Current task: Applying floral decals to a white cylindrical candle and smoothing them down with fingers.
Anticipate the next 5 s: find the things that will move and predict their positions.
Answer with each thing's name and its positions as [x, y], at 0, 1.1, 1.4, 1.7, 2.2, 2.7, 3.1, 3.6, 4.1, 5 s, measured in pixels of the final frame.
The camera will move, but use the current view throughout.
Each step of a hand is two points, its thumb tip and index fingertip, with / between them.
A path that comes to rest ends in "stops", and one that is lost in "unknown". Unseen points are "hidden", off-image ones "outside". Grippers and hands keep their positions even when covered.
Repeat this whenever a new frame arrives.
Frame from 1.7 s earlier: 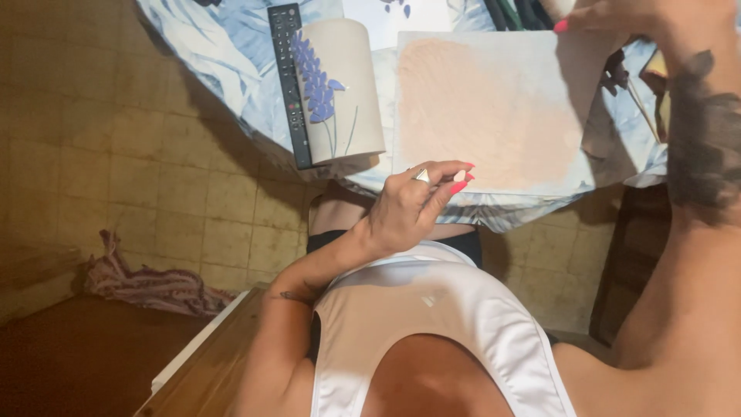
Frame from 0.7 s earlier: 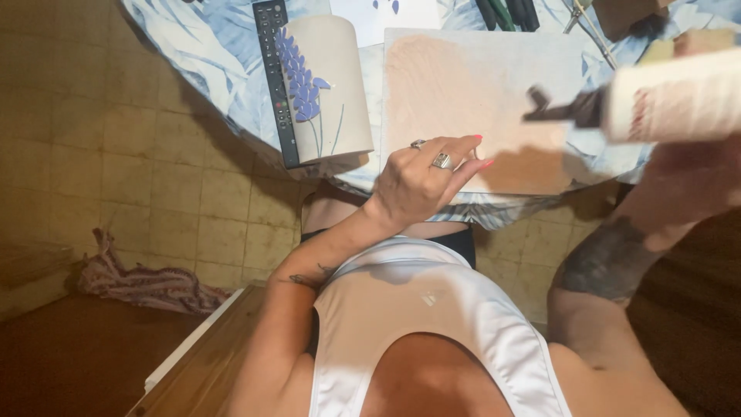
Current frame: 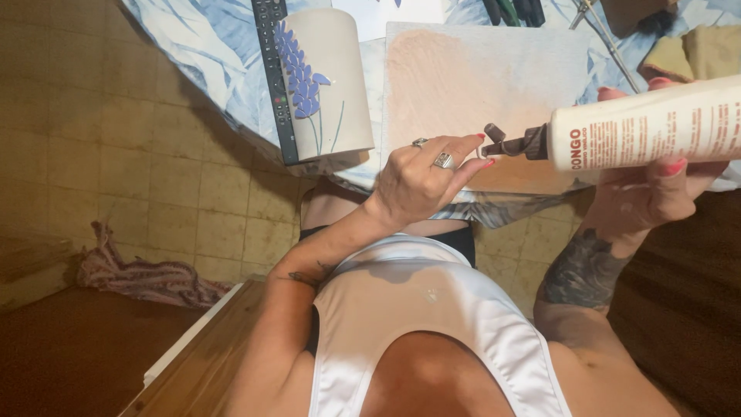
white glue bottle: [648, 127] [648, 136] [651, 137] [652, 140] [705, 129] [620, 72] [636, 88] stops
small purple petal piece: [480, 152] [479, 152] [478, 155] [482, 157] [496, 172] hidden hidden hidden hidden [327, 63]
left hand: [489, 162]/[479, 140] [486, 162]/[477, 144] [486, 166]/[475, 145] [489, 167]/[478, 147] [503, 188]/[492, 167] [471, 188]/[469, 189] [446, 121]/[456, 136] [393, 98]/[409, 107] [365, 193]/[401, 124] [344, 125]/[274, 48]
right hand: [666, 156]/[718, 96] [659, 168]/outside [661, 169]/outside [662, 174]/outside [692, 145]/[664, 121] [599, 108]/[657, 59] [441, 152]/[445, 155] [394, 127]/[391, 111] [391, 79]/[383, 43] [329, 66]/[320, 46]

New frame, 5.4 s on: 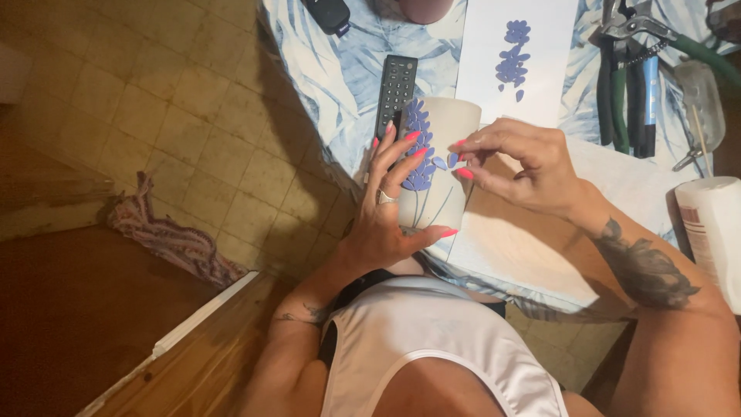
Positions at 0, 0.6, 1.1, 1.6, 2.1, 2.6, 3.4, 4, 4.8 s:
left hand: [456, 230]/[423, 155] [460, 231]/[441, 178] [463, 231]/[446, 174] [460, 229]/[429, 173] [459, 244]/[453, 163] [456, 246]/[461, 161] [454, 243]/[419, 109] [454, 237]/[424, 112] [453, 242]/[426, 113]
right hand: [459, 169]/[460, 149] [459, 164]/[463, 153] [456, 165]/[462, 152] [459, 162]/[462, 151] [459, 164]/[462, 151] [459, 166]/[461, 152] [453, 170]/[463, 150] [451, 170]/[461, 153] [460, 178]/[459, 165]

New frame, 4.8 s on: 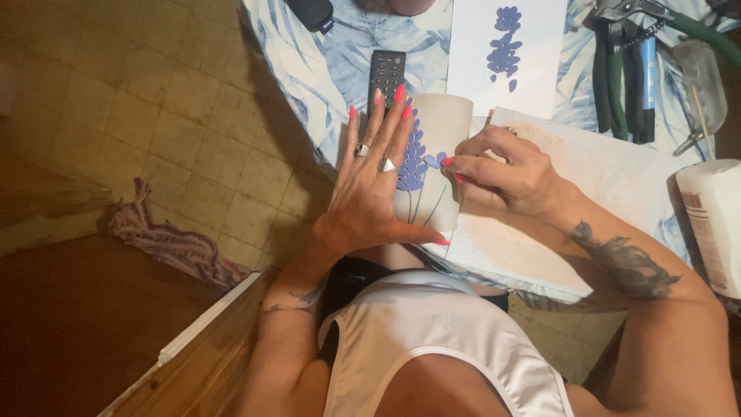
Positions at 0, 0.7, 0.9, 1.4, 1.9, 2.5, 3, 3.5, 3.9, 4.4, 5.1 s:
small purple petal piece: [512, 85] [512, 85] [512, 85] [512, 85] [512, 85] [512, 85] [512, 85] [512, 85] [512, 85] [513, 84] [540, 299]
left hand: [446, 243]/[411, 112] [445, 242]/[410, 114] [446, 240]/[410, 113] [445, 240]/[409, 112] [445, 239]/[410, 113] [444, 240]/[410, 112] [443, 239]/[409, 112] [445, 240]/[409, 113] [438, 260]/[403, 164] [443, 281]/[447, 241] [526, 330]/[543, 307]
right hand: [451, 177]/[449, 163] [451, 166]/[452, 153] [445, 167]/[448, 150] [445, 164]/[450, 150] [443, 166]/[450, 150] [438, 169]/[457, 148] [440, 168]/[449, 152] [438, 171]/[451, 147] [568, 68]/[564, 67] [520, 83]/[530, 81] [540, 269]/[543, 258]

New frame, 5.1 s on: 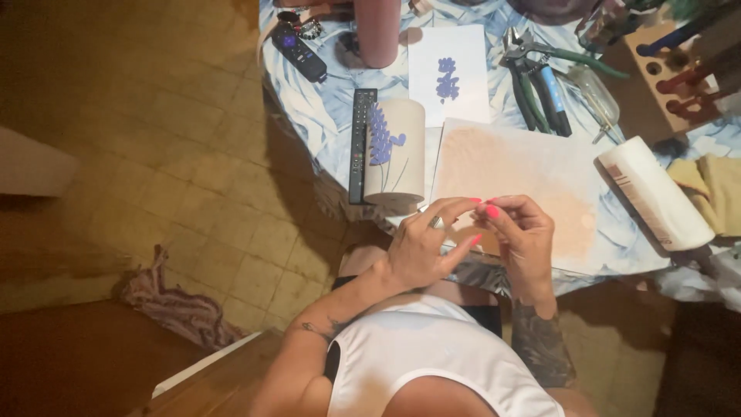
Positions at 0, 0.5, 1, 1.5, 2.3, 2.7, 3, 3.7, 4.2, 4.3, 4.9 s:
small purple petal piece: [482, 208] [488, 200] [486, 191] [488, 194] [494, 196] [490, 199] [491, 202] [481, 212] hidden hidden hidden
left hand: [475, 236]/[478, 202] [479, 207]/[484, 196] [472, 197]/[475, 184] [476, 195]/[480, 185] [492, 205]/[495, 190] [488, 208]/[493, 189] [487, 212]/[491, 193] [476, 220]/[486, 201] [447, 261]/[460, 244] [446, 259]/[459, 243] [444, 255]/[458, 243]
right hand: [489, 208]/[491, 201] [493, 192]/[498, 187] [493, 184]/[504, 177] [495, 186]/[505, 186] [500, 192]/[511, 192] [499, 198]/[512, 196] [505, 194]/[487, 202] [484, 204]/[472, 213] [461, 211]/[472, 212] [445, 198]/[462, 208] [492, 237]/[499, 247]

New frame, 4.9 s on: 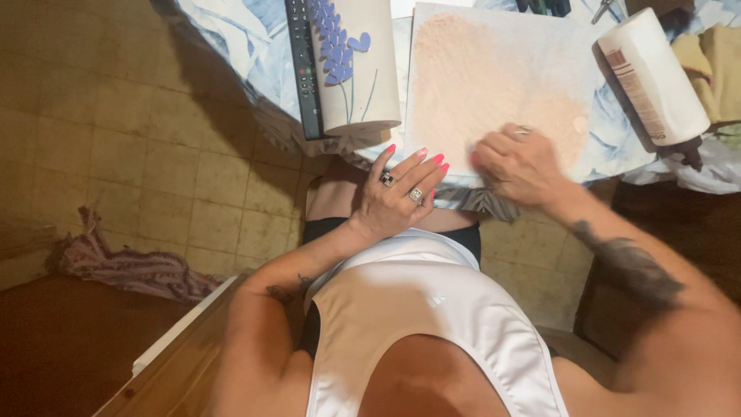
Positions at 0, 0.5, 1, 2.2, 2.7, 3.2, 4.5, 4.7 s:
small purple petal piece: hidden [468, 48] [469, 50] [458, 150] [456, 155] [458, 152] hidden hidden
left hand: [429, 184]/[446, 168] [441, 192]/[454, 167] [466, 188]/[482, 175] [464, 168]/[459, 130] [460, 159]/[467, 137] [464, 159]/[463, 138] [444, 191]/[453, 166] [446, 196]/[456, 165]
right hand: [480, 154]/[488, 164] [519, 78]/[516, 78] [475, 54]/[485, 51] [461, 142]/[465, 141] [465, 146]/[490, 131] [477, 141]/[454, 152] [437, 113]/[453, 111] [486, 158]/[483, 152]

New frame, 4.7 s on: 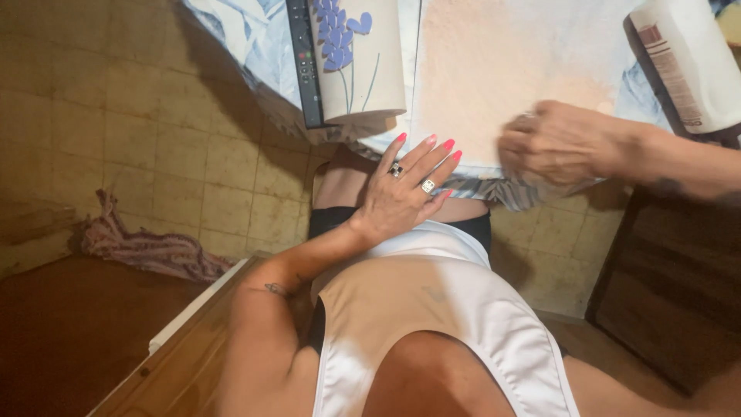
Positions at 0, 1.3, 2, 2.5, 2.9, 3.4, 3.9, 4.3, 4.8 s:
left hand: [451, 189]/[461, 157] [444, 176]/[455, 158] [447, 186]/[462, 159] [468, 166]/[480, 130] [469, 144]/[478, 140] [472, 150]/[483, 133] [451, 189]/[461, 166] [439, 186]/[447, 163] [450, 152]/[470, 146]
right hand: [495, 148]/[492, 141] [443, 124]/[466, 128] [488, 156]/[489, 152] [479, 152]/[475, 167] [486, 149]/[473, 162] [492, 138]/[471, 153] [457, 145]/[468, 138] [484, 125]/[495, 123] [466, 160]/[456, 178]

